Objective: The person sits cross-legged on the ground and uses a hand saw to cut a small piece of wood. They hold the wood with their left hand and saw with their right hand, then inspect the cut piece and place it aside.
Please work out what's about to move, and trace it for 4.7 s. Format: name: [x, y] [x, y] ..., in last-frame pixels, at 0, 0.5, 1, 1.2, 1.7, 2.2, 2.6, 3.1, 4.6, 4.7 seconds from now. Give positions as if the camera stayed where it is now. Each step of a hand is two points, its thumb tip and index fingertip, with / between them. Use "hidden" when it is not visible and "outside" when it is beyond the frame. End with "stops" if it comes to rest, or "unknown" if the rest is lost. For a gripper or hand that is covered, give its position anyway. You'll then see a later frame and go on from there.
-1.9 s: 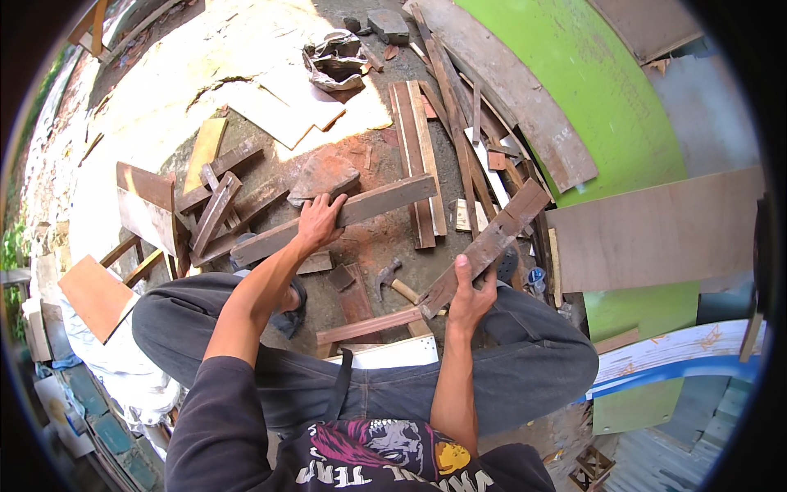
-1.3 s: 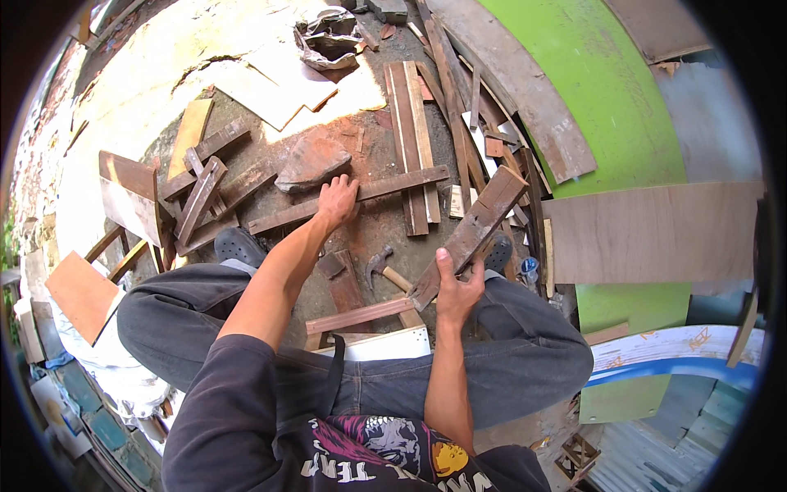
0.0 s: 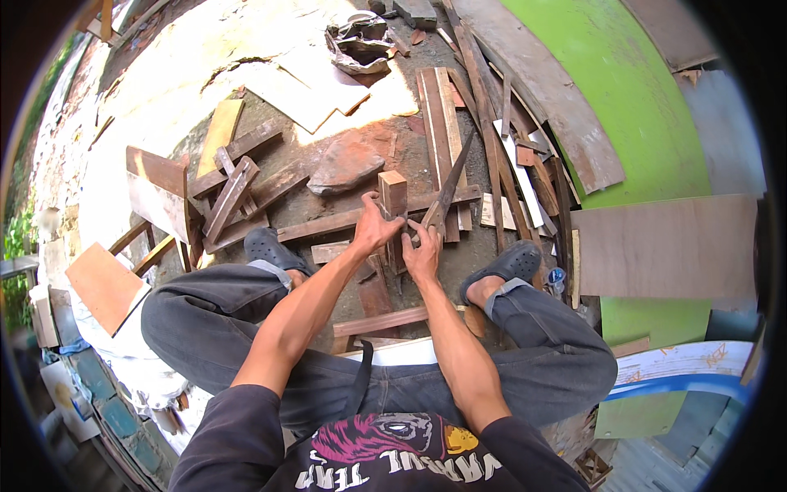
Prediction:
short brown wooden block: [395, 215] [386, 209] [397, 205] [398, 205] [397, 209] [378, 224] [371, 230] [370, 232] [379, 222] [377, 222]
hand saw with wooden handle: [448, 191] [471, 217] [487, 245] [494, 248] [499, 199] [507, 208] [506, 204] [511, 207] [507, 218] [505, 218]
bundle of long wooden planks: [443, 145] [443, 145] [443, 145] [443, 145] [443, 145] [443, 145] [443, 145] [444, 138] [470, 128] [470, 128]
left hand: [401, 219]/[375, 196] [394, 214]/[380, 193] [399, 208]/[380, 178] [404, 208]/[377, 179] [405, 220]/[374, 192] [394, 250]/[370, 206] [391, 256]/[375, 213] [385, 257]/[379, 219] [403, 242]/[374, 228] [402, 241]/[373, 227]
right hand: [405, 236]/[411, 223] [461, 234]/[459, 222] [478, 289]/[475, 276] [485, 292]/[481, 278] [463, 239]/[476, 222] [462, 249]/[478, 247] [446, 235]/[474, 220] [448, 230]/[484, 208] [461, 260]/[470, 248] [460, 260]/[469, 249]

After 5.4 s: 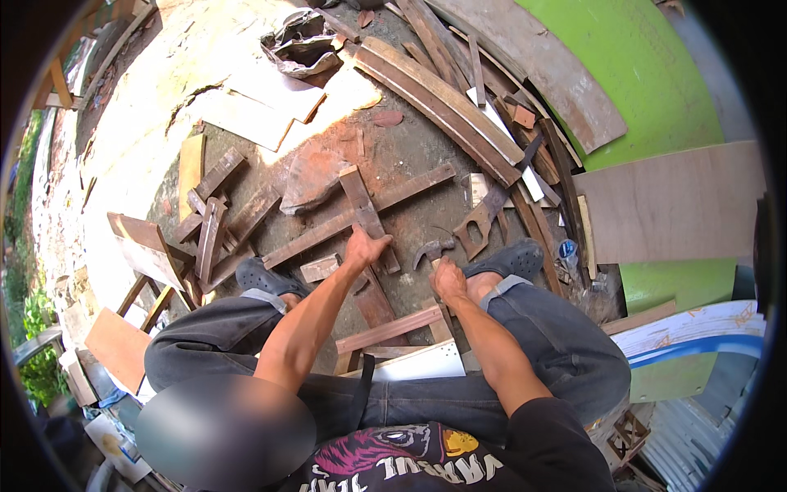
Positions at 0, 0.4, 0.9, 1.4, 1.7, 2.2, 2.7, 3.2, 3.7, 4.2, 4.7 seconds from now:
short brown wooden block: [368, 218] [379, 219] [393, 215] [392, 214] [391, 212] [391, 212] [397, 213] [399, 208] [405, 212] [404, 215] [397, 212]
hand saw with wooden handle: [496, 199] [496, 199] [496, 199] [499, 200] [500, 195] [532, 196] [583, 182] [507, 186] [404, 229] [370, 218] [379, 213]
claw hammer with wooden handle: [437, 267] [441, 276] [443, 276] [452, 291] [452, 291] [452, 291] [452, 291] [452, 291] [452, 291] hidden hidden
left hand: [390, 238]/[354, 226] [398, 239]/[366, 232] [410, 236]/[378, 227] [397, 217]/[364, 203] [356, 239]/[326, 224] [374, 250]/[345, 231] [385, 215]/[359, 186] [377, 191]/[366, 164] [382, 191]/[372, 166] [382, 196]/[372, 175] [375, 177]/[371, 174]
right hand: [435, 272]/[443, 265] [439, 260]/[454, 250] [438, 282]/[445, 277] [466, 244]/[473, 242] [460, 233]/[469, 225] [494, 248]/[500, 235] [579, 211]/[584, 207] [520, 235]/[522, 227] [437, 274]/[431, 280] [408, 272]/[403, 279] [408, 257]/[409, 268]

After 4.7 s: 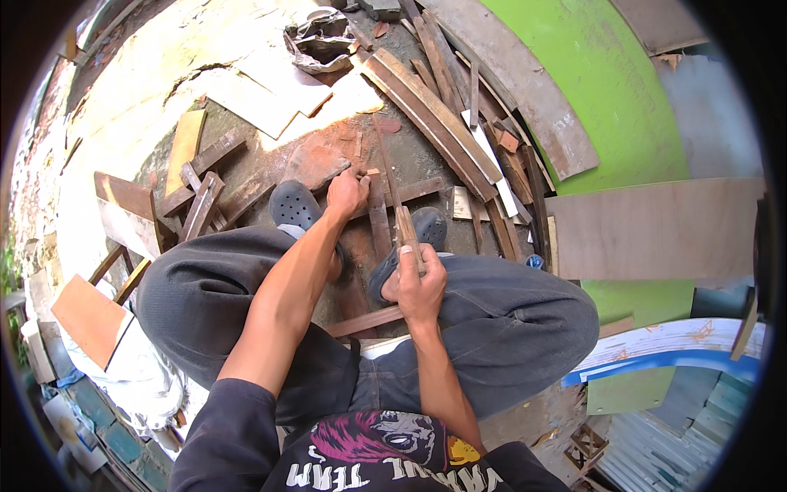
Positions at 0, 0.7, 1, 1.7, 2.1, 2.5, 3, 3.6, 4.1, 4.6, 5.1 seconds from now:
hand saw with wooden handle: [397, 203] [407, 230] [393, 233] [391, 242] [403, 247] [400, 248] [400, 247] [393, 259] [398, 245] [390, 239] [383, 251]
right hand: [407, 248]/[404, 259] [408, 266]/[409, 279] [399, 270]/[399, 276] [385, 283]/[391, 290] [395, 291]/[401, 300] [404, 289]/[415, 292] [412, 296]/[426, 266] [391, 310]/[403, 283] [393, 292]/[404, 262] [389, 278]/[400, 251] [389, 290]/[399, 263]

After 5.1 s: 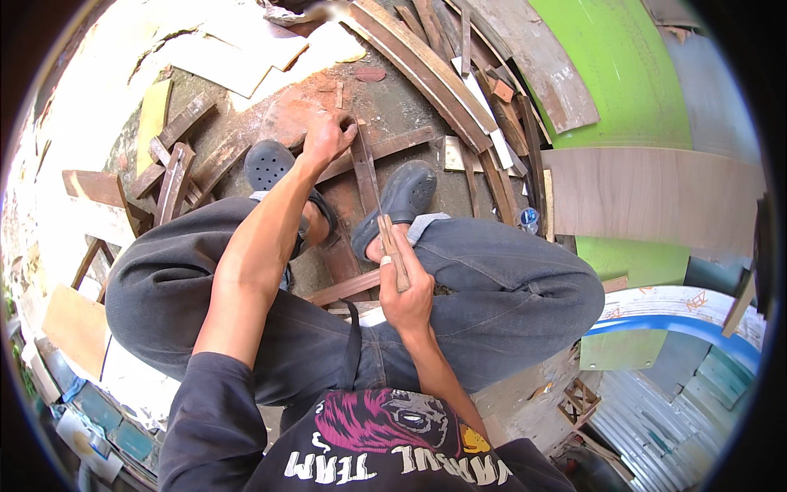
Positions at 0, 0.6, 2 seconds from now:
hand saw with wooden handle: [380, 207] [368, 129] [369, 134]
right hand: [386, 248]/[395, 217] [380, 170]/[388, 148] [380, 165]/[385, 143]

